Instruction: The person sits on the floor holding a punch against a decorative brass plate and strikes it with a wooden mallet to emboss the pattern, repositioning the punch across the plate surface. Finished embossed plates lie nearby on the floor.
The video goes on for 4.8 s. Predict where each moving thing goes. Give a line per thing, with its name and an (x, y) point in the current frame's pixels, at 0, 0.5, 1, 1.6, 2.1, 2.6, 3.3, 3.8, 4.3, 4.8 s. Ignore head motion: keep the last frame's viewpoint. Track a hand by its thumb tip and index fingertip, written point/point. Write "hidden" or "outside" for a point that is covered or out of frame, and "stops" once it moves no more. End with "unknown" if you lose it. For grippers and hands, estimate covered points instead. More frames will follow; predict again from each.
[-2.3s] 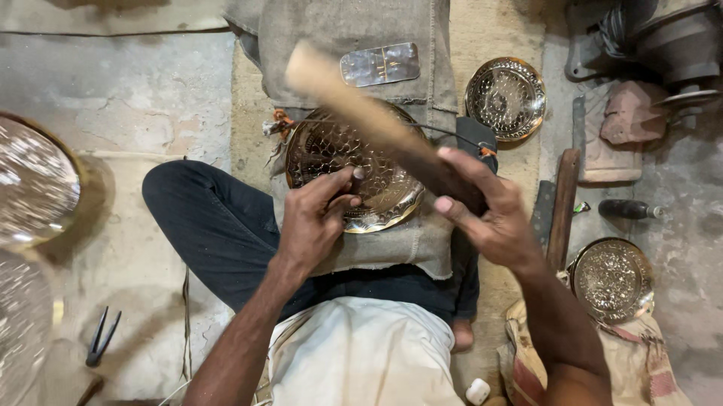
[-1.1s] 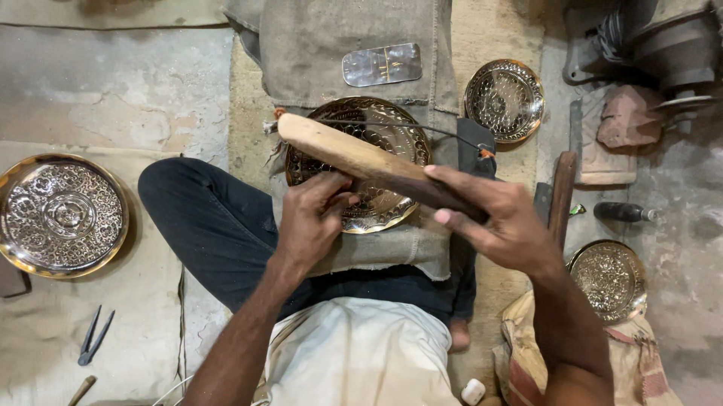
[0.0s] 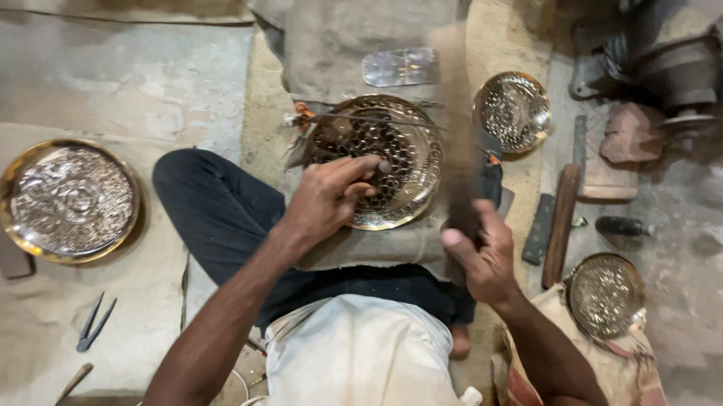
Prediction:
wooden mallet stick: (456, 152) (461, 148) (470, 169) (459, 165) (472, 191) (424, 180) (460, 176) (463, 191) (440, 144) (436, 135)
small metal punch: (382, 168) (388, 168) (392, 168) (389, 171) (387, 171) (381, 170) (388, 152) (385, 153) (387, 160) (389, 159)
left hand: (371, 187)/(377, 159) (374, 185)/(382, 158) (375, 186)/(386, 159) (368, 186)/(385, 162) (372, 185)/(385, 161) (370, 183)/(383, 164) (376, 169)/(393, 150) (380, 177)/(394, 146) (368, 173)/(390, 148) (374, 177)/(387, 153)
right hand: (449, 229)/(456, 211) (452, 222)/(461, 208) (454, 243)/(464, 211) (456, 239)/(465, 217) (442, 247)/(453, 229) (440, 255)/(454, 247) (449, 256)/(458, 238) (449, 259)/(455, 250) (479, 176)/(489, 168) (481, 175)/(490, 156)

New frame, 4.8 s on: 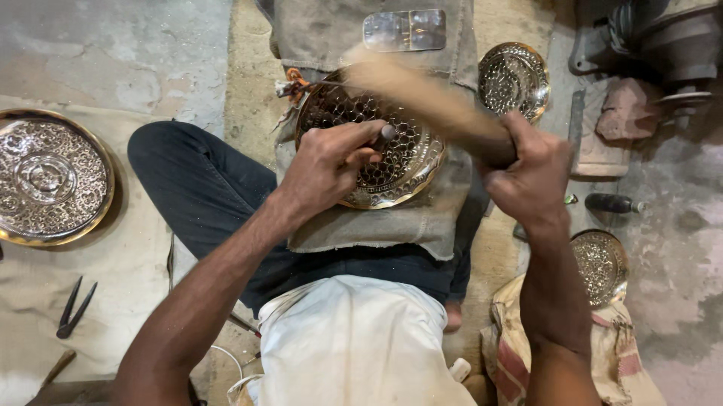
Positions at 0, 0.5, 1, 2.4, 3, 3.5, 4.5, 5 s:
wooden mallet stick: (435, 109) (421, 116) (416, 124) (444, 86) (390, 108) (380, 87) (386, 143) (392, 129)
small metal punch: (385, 134) (386, 133) hidden (360, 140) (357, 149) (350, 147) (355, 149) (358, 149)
left hand: (369, 154)/(383, 128) (368, 151)/(386, 129) (366, 152)/(382, 134) (357, 155)/(366, 132) (354, 166)/(359, 141) (343, 169)/(353, 142) (353, 165)/(364, 152) (345, 168)/(361, 134)
right hand: (480, 152)/(490, 132) (483, 175)/(480, 135) (480, 165)/(480, 150) (460, 170)/(489, 128) (455, 185)/(466, 125) (445, 176)/(462, 111) (441, 202)/(443, 146) (455, 191)/(460, 135)

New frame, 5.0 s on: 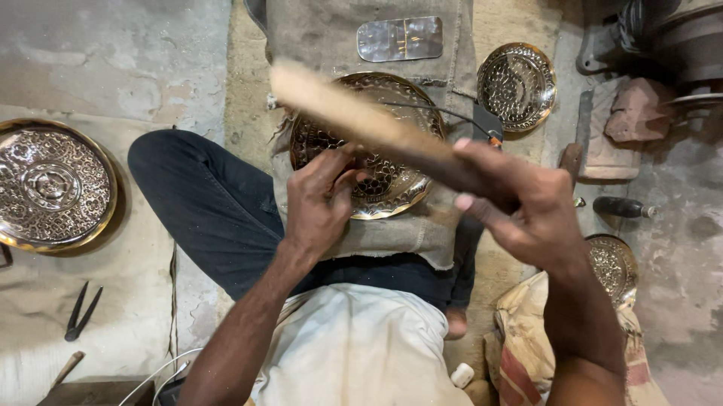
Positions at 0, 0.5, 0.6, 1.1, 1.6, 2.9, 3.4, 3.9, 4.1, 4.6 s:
wooden mallet stick: (391, 136) (395, 127) (399, 163) (462, 224) (422, 216) (449, 208) (422, 205) (453, 214) (485, 233) (426, 208)
small metal punch: (358, 156) (362, 153) (370, 161) (403, 192) (393, 200) (405, 182) (399, 183) (406, 181) (405, 184) (399, 191)
left hand: (346, 174)/(361, 141) (345, 175)/(365, 153) (346, 169)/(368, 150) (379, 187)/(409, 187) (383, 202)/(417, 205) (373, 185)/(412, 175) (376, 185)/(405, 179) (382, 186)/(419, 171) (373, 179)/(415, 173) (361, 182)/(393, 189)
right hand: (456, 200)/(460, 143) (454, 215)/(458, 162) (454, 231)/(467, 181) (419, 264)/(428, 248) (391, 261)/(420, 237) (411, 268)/(419, 260) (414, 270)/(417, 256) (419, 264)/(426, 254) (428, 271)/(433, 251) (407, 271)/(416, 252)

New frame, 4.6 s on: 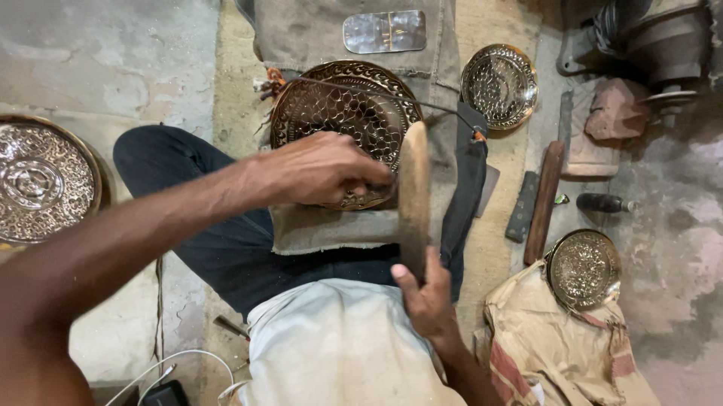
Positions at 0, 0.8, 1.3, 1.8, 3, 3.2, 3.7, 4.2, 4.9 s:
wooden mallet stick: (415, 205) (438, 151) (410, 150) (422, 137) (436, 112) (431, 101) (402, 131) (400, 142) (440, 152)
small metal punch: (387, 187) (373, 154) (370, 155) (371, 156) (365, 152) (366, 151) (368, 150) (365, 156) (385, 171)
left hand: (349, 179)/(381, 185) (364, 173)/(376, 143) (358, 170)/(370, 146) (357, 170)/(375, 144) (360, 171)/(367, 140) (355, 168)/(368, 140) (356, 166)/(368, 138) (343, 173)/(362, 144) (357, 183)/(384, 160)
right hand: (397, 267)/(405, 249) (456, 202)/(459, 161) (444, 215)/(454, 171) (443, 214)/(459, 168) (454, 185)/(473, 125) (452, 193)/(463, 135) (451, 192)/(466, 137) (443, 206)/(449, 153) (442, 234)/(461, 192)

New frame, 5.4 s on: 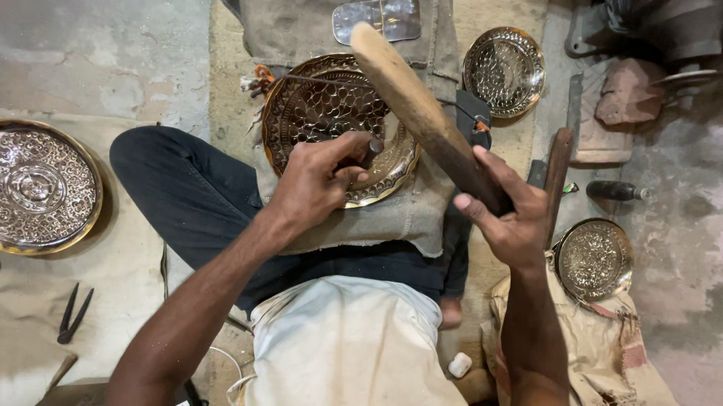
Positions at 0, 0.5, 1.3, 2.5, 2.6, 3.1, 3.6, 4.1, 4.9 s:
wooden mallet stick: (432, 122) (416, 138) (373, 96) (375, 121) (383, 107) (387, 105) (412, 80) (398, 101) (372, 131)
small metal punch: (373, 149) (380, 155) (345, 143) (348, 150) (353, 145) (352, 145) (363, 145) (335, 150) (330, 162)
left hand: (366, 175)/(372, 142) (365, 175)/(378, 148) (346, 164)/(351, 136) (344, 166)/(358, 140) (351, 167)/(352, 136) (350, 168)/(354, 140) (356, 169)/(364, 138) (354, 163)/(348, 143) (338, 167)/(346, 150)
right hand: (457, 201)/(484, 153) (450, 209)/(465, 157) (442, 164)/(439, 100) (440, 166)/(441, 110) (440, 169)/(435, 111) (453, 181)/(457, 121) (456, 173)/(462, 113) (459, 172)/(464, 112) (428, 167)/(412, 109)

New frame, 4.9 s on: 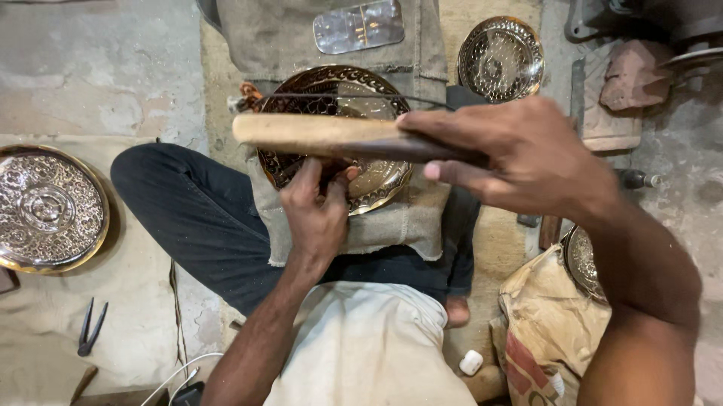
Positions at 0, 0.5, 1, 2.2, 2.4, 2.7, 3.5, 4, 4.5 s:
wooden mallet stick: (364, 138) (357, 124) (337, 98) (352, 129) (331, 103) (308, 103) (351, 139) (352, 130) (309, 90)
small metal punch: (328, 168) (331, 159) (334, 153) (322, 166) (321, 159) (321, 157) (323, 171) (326, 167) (328, 154)
right hand: (422, 171)/(403, 113) (420, 166)/(405, 113) (415, 163)/(399, 109) (426, 173)/(400, 116) (419, 162)/(404, 94) (411, 163)/(392, 107) (419, 174)/(395, 122) (411, 168)/(390, 107) (416, 164)/(393, 111)

